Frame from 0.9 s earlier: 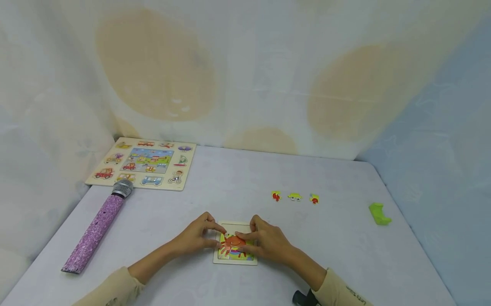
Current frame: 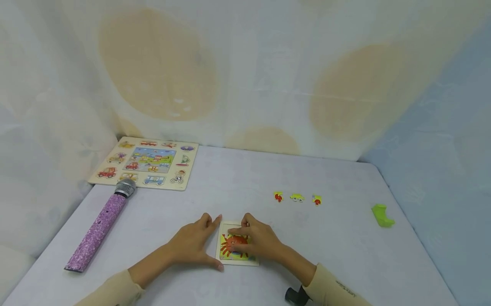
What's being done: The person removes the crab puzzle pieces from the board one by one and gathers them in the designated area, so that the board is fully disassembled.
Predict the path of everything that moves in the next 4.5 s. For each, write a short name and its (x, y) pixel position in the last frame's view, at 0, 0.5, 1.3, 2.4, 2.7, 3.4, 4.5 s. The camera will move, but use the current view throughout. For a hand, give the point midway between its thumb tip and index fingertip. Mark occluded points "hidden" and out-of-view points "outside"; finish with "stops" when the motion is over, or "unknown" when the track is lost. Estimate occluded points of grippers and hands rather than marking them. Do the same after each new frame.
yellow puzzle piece with crab's left side: (227, 241) (227, 239) (258, 228) (277, 217) (281, 214) stops
left hand: (223, 240) (224, 241) (224, 241) (225, 242) (230, 260) (233, 267) (228, 247)
right hand: (230, 240) (229, 239) (261, 229) (265, 223) (244, 235) (240, 238) (236, 238)

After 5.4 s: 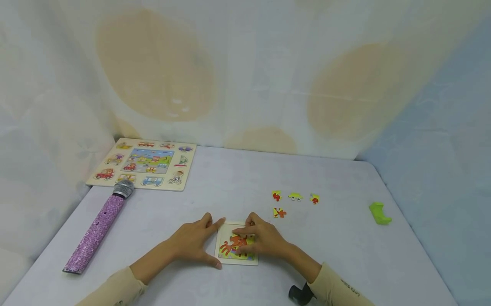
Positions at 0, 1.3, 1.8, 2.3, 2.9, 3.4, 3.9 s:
orange crab body puzzle piece: (236, 240) (294, 212) (300, 210) stops
left hand: (225, 242) (224, 242) (225, 242) (225, 242) (227, 238) (242, 237) (243, 238)
right hand: (235, 242) (293, 213) (300, 210) (290, 213) (251, 240) (246, 244) (246, 244)

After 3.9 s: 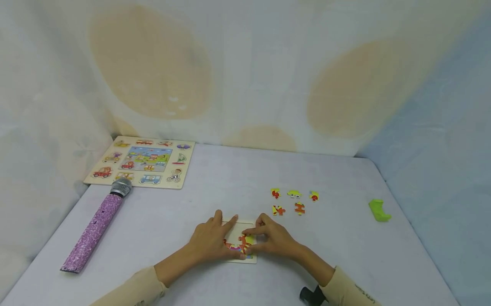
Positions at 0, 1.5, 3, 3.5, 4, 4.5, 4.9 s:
left hand: (242, 236) (242, 236) (243, 265) stops
right hand: (245, 242) (253, 234) (258, 241) (256, 244) (250, 241) (248, 239) (250, 235)

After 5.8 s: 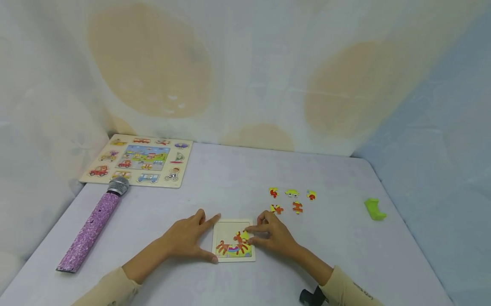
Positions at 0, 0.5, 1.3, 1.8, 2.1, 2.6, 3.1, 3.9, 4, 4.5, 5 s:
yellow puzzle piece with crab's right side: (242, 236) (242, 237) (296, 218) (315, 210) stops
left hand: (221, 238) (221, 239) (221, 239) (221, 239) (220, 238) (221, 248) (222, 251) (220, 248) (219, 245) (218, 240) (218, 240)
right hand: (247, 237) (245, 237) (299, 219) (320, 210) (315, 208) (251, 236) (234, 252) (233, 251) (231, 250) (220, 252) (220, 255)

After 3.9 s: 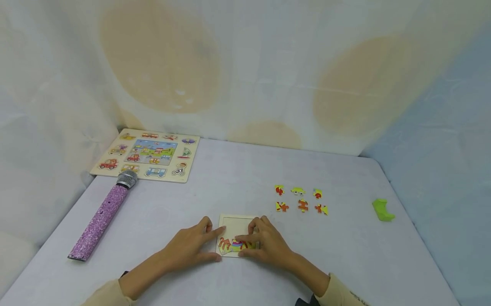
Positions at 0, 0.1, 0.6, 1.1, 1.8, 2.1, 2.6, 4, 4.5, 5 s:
corner puzzle piece with crab's left legs: (225, 245) (225, 245) (225, 244) (225, 248) (273, 228) (282, 224) hidden (284, 225) stops
left hand: (224, 243) (224, 239) (223, 235) (223, 234) (223, 234) (223, 234) (229, 239) (234, 247) (223, 233) (223, 234)
right hand: (237, 246) (236, 245) (224, 246) (224, 249) (272, 230) (282, 225) (259, 240) (249, 244) (238, 247) (237, 251)

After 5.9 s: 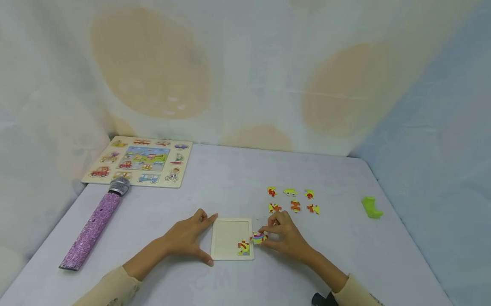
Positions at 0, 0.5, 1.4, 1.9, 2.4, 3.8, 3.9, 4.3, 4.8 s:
rainbow striped puzzle piece: (258, 238) (290, 227) (295, 226) stops
corner puzzle piece with crab's right legs: (244, 248) (244, 248) (244, 248) (244, 248) (244, 248) (241, 245) (249, 241) (298, 231) (320, 227)
right hand: (260, 239) (292, 228) (267, 235) (244, 248) (243, 250) (243, 245) (250, 242) (298, 231) (320, 227)

